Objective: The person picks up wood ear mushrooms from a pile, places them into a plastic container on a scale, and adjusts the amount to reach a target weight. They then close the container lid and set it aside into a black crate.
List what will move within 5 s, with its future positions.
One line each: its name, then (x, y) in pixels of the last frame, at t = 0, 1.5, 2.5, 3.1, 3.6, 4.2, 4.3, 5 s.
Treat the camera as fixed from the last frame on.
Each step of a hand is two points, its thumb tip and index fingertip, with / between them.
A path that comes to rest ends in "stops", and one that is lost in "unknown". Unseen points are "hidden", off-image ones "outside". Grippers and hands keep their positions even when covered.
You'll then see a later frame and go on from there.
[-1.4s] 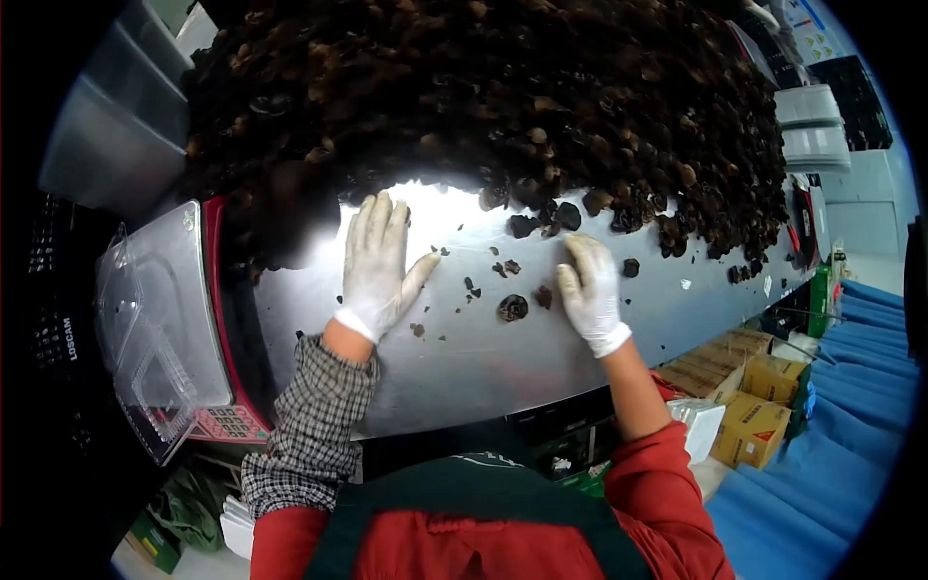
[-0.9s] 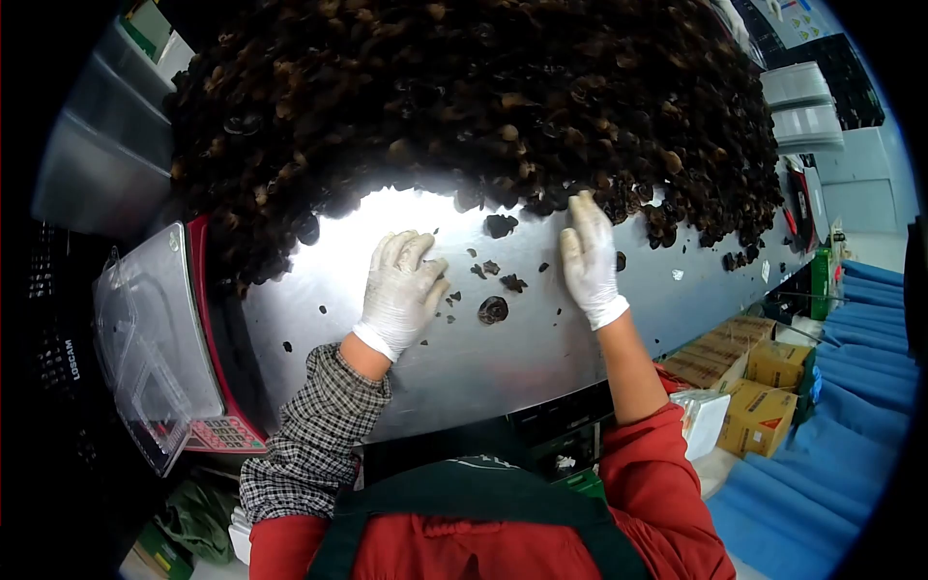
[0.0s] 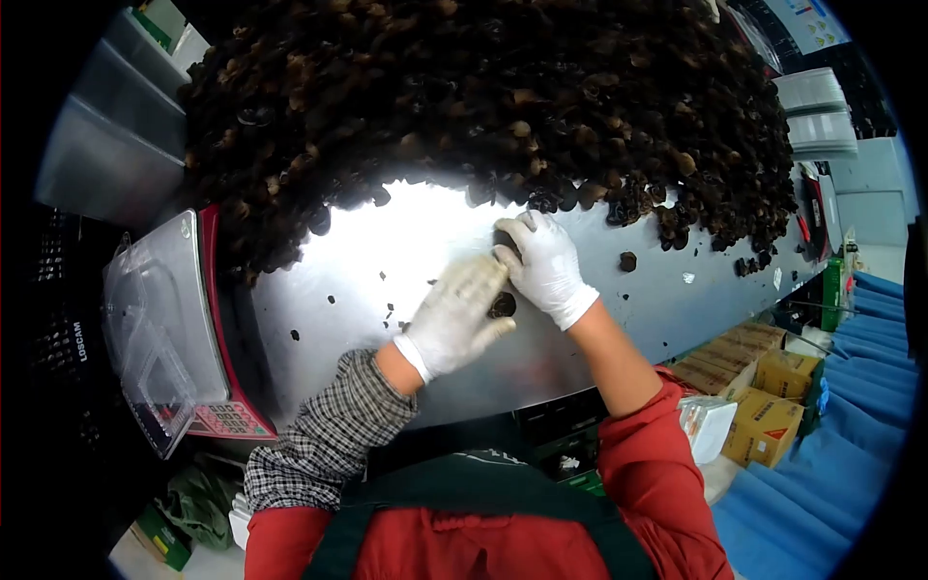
small mushroom scraps: (499, 302) (520, 308) (606, 318) hidden hidden hidden hidden hidden
left hand: (508, 326)/(501, 268) (380, 308)/(345, 261) (388, 312)/(361, 263) (390, 313)/(362, 265) (387, 312)/(362, 264) stops
right hand: (504, 246)/(504, 226) (425, 316)/(453, 269) (499, 302)/(549, 273) (643, 349)/(676, 346) (676, 375)/(698, 373) (623, 341)/(660, 319) (683, 380)/(708, 381) (723, 329)/(725, 324)

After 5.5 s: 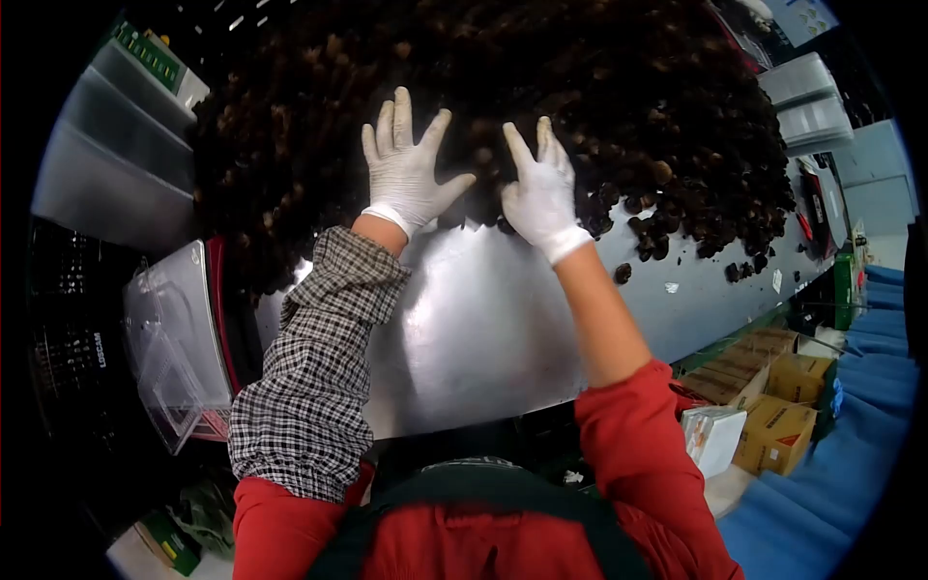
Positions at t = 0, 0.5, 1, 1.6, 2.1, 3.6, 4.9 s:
handful of wood ear mushrooms: hidden (447, 250) (413, 287) (405, 322) (395, 321) (415, 323) (420, 336)
left hand: (464, 173)/(441, 110) (393, 288)/(382, 261) (384, 332)/(377, 295) (396, 388)/(378, 338) (397, 379)/(352, 319) (409, 373)/(393, 313) (414, 382)/(403, 338)
right hand: (515, 179)/(513, 126) (544, 222)/(519, 185) (461, 334)/(430, 307) (434, 373)/(415, 341) (401, 373)/(395, 332) (428, 368)/(427, 322) (438, 285)/(430, 270)

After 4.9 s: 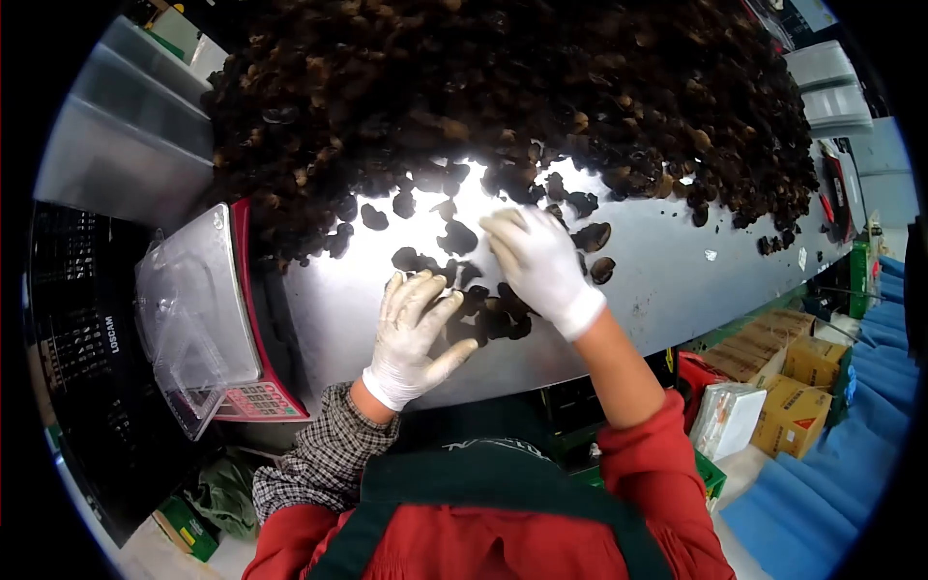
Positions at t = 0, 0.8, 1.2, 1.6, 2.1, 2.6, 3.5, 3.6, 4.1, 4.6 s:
handful of wood ear mushrooms: (471, 297) (493, 302) (484, 304) (494, 295) stops
left hand: (468, 346)/(458, 298) (448, 286)/(427, 233) (457, 348)/(430, 274) (454, 356)/(418, 276) (453, 352)/(419, 276) (454, 350)/(420, 276) (453, 350)/(419, 277) (454, 346)/(418, 275) (451, 343)/(416, 273) (463, 376)/(419, 277)
right hand: (494, 241)/(487, 225) (700, 378)/(703, 375) (567, 313)/(556, 278) (583, 232)/(567, 200) (568, 186)/(567, 171) (554, 192)/(557, 185) (576, 240)/(569, 229) (538, 202)/(523, 186) (619, 170)/(619, 157) (556, 296)/(560, 250)

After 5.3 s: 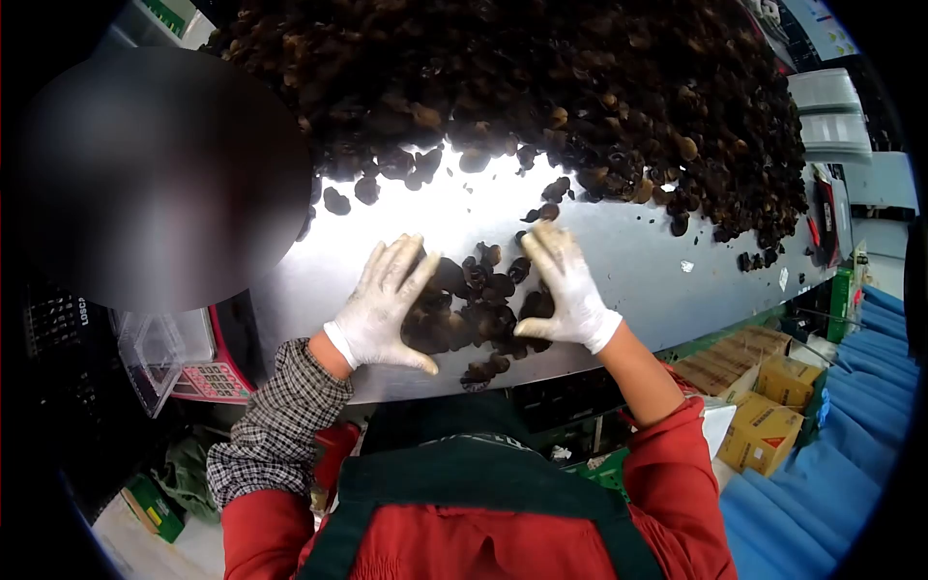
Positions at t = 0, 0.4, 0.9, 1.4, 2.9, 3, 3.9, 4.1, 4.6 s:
handful of wood ear mushrooms: (470, 304) (462, 308) (469, 330) (457, 242) (152, 329) stops
left hand: (433, 375)/(437, 256) (434, 373)/(439, 262) (464, 381)/(472, 305) (458, 265)/(466, 217) (88, 393)/(84, 378) (89, 391)/(84, 377) (119, 419)/(112, 405) (118, 432)/(111, 419) (118, 416)/(111, 402)
right hand: (514, 329)/(528, 237) (496, 349)/(494, 250) (497, 380)/(484, 305) (479, 283)/(487, 226) (440, 348)/(450, 319) (393, 386)/(391, 357) (335, 217)/(341, 190) (307, 210)/(303, 196) (104, 256)/(101, 234)

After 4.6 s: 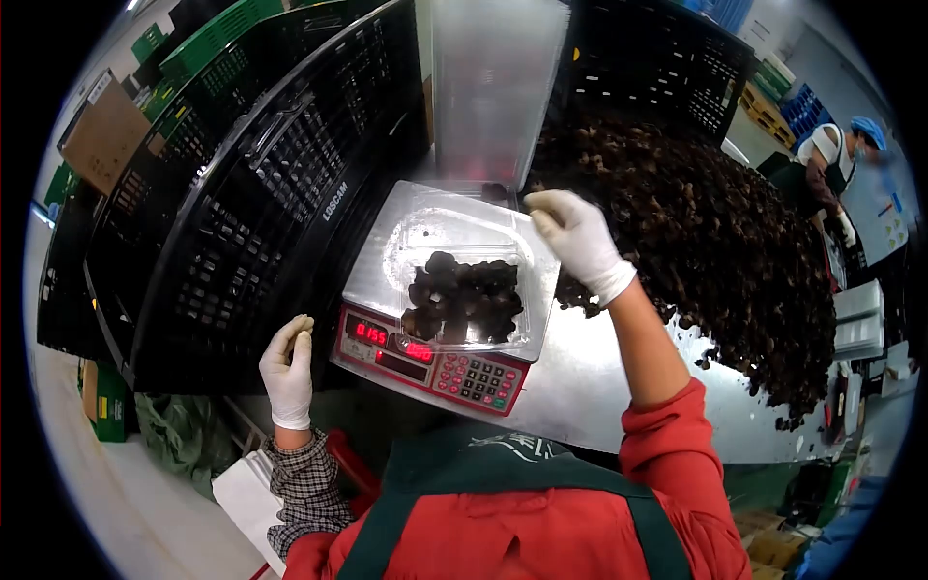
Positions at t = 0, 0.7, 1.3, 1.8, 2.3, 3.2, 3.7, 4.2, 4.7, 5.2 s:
clear plastic clamshell container: (464, 278) (464, 278) (464, 278) (464, 278) (464, 278) (464, 278) (474, 281) (466, 291) (468, 300) (485, 291)
handful of wood ear mushrooms: (464, 299) (464, 299) (464, 299) (464, 299) (464, 299) (464, 299) (464, 299) (464, 299) (469, 298) (482, 289)
single wood ear mushroom piece: (494, 193) (490, 181) (474, 282) (449, 283) hidden hidden hidden hidden hidden hidden
left hand: (304, 333)/(304, 314) (420, 306)/(414, 279) (433, 269)/(438, 280) (441, 275)/(448, 292) (460, 296)/(442, 295) (364, 299)/(358, 300) (325, 329)/(329, 330) (443, 384)/(438, 345) (414, 343)/(417, 340) (419, 344)/(412, 338)
right hand: (531, 220)/(529, 200) (495, 195)/(496, 191) (473, 309)/(473, 293) (458, 293)/(460, 286) (610, 428)/(617, 433) (490, 292)/(498, 290) (558, 214)/(550, 223) (534, 176)/(498, 204) (481, 333)/(472, 306) (540, 335)/(549, 334)

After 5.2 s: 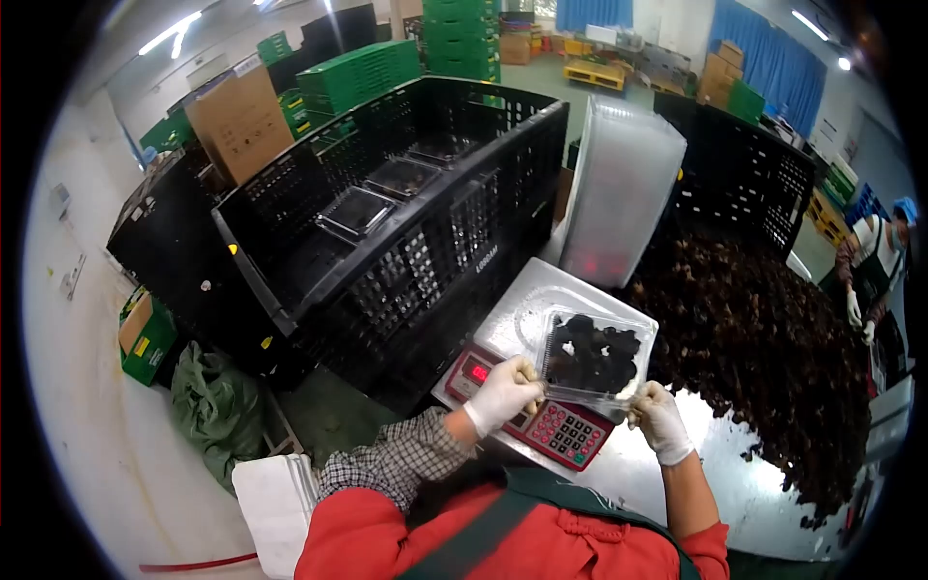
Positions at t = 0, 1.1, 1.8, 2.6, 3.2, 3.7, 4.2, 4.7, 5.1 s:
clear plastic clamshell container: hidden hidden hidden (604, 268) (614, 367) stops
left hand: (542, 386)/(536, 381) (452, 35)/(445, 26) (595, 107)/(590, 94) (591, 356)/(588, 355) (719, 478)/(735, 447) (724, 483)/(740, 448) (743, 493)/(760, 458) (749, 498)/(764, 466) (746, 488)/(757, 458)
right hand: (633, 398)/(639, 398) (699, 450)/(692, 454) (672, 525)/(668, 530) (697, 531)/(726, 521) (761, 448)/(764, 440) (756, 455)/(764, 441) (777, 444)/(780, 437) (777, 450)/(783, 439) (770, 447)/(776, 437)

